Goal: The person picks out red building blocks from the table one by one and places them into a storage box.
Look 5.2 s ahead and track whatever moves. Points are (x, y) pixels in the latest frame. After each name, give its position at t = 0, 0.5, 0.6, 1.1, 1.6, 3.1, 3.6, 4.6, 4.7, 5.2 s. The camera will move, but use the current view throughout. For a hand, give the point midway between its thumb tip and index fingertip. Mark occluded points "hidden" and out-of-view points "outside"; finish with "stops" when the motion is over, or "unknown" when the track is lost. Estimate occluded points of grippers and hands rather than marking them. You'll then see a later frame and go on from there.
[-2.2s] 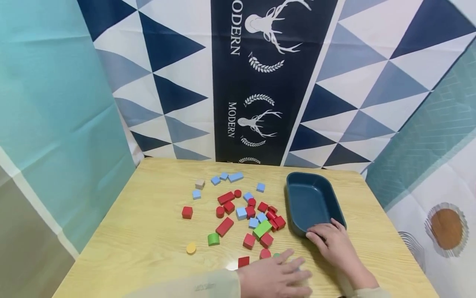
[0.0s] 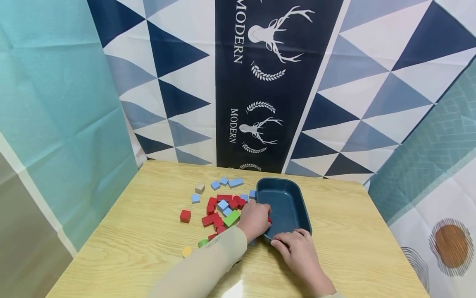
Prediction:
red cylinder block: (221, 230) (221, 230) (221, 230) (221, 230) (221, 230) (221, 231) (223, 232) (278, 215) (279, 218) (275, 221)
left hand: (278, 220) (277, 222) (277, 222) (277, 222) (279, 223) (231, 229) (234, 234) (289, 216) (290, 220) (282, 223)

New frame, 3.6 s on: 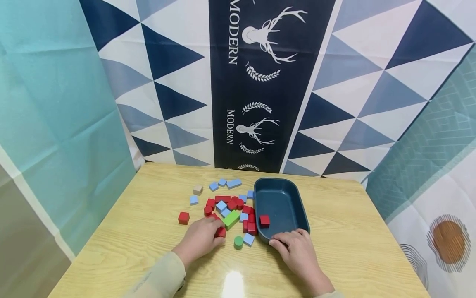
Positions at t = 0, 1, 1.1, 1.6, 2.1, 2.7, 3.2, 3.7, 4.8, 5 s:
red cube block: (265, 221) hidden hidden hidden (268, 203) stops
red cylinder block: (221, 233) (276, 215) (278, 217) (273, 221) stops
red cube block: (211, 238) (211, 238) (211, 238) (211, 238) (211, 238) (211, 238) hidden hidden (214, 244) (217, 247)
left hand: (232, 235) (287, 216) (288, 219) (280, 223) (279, 221) (280, 222) (280, 213) (249, 230) (225, 250) (228, 250)

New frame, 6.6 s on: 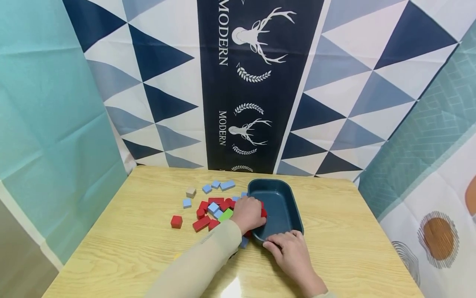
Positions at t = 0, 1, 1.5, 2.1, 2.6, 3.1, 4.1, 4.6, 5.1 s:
red cube block: (176, 222) (176, 222) (176, 222) (177, 219) (177, 220) (250, 206) hidden hidden hidden
left hand: (269, 217) (268, 212) (268, 203) (190, 219) (191, 220) (261, 207) (270, 217) (270, 214) (272, 213)

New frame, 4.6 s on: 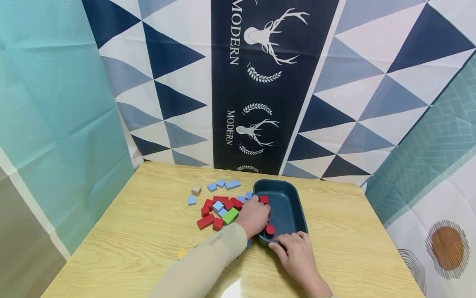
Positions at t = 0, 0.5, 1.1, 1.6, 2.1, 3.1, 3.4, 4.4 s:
long red rectangular block: (205, 221) (205, 221) (205, 221) (206, 221) (207, 217) (266, 224) (268, 223) (272, 221)
left hand: (275, 216) (277, 215) (234, 191) (217, 220) (217, 217) (275, 226) (275, 221) (273, 219)

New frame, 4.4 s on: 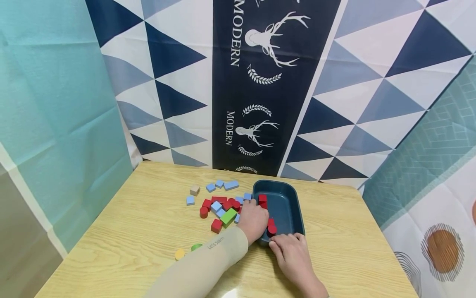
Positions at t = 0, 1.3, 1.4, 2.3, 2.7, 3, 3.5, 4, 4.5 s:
red cube block: (216, 226) hidden hidden (222, 217) (257, 218) (263, 225) (264, 226) (265, 228) (265, 230)
left hand: (271, 220) (250, 229) (240, 227) (236, 220) (271, 220) (276, 226) (275, 230) stops

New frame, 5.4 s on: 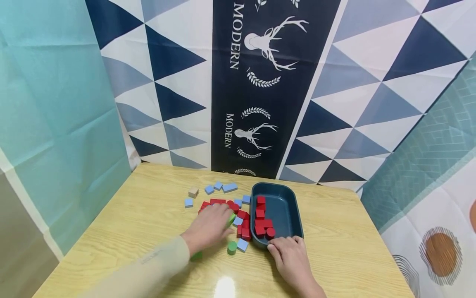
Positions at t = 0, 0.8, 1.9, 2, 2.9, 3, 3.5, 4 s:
red cylinder block: hidden (204, 212) (270, 206) (272, 208) (271, 217) stops
left hand: (241, 223) (212, 216) (280, 207) (281, 211) (279, 218) (280, 217) (254, 197) (215, 204)

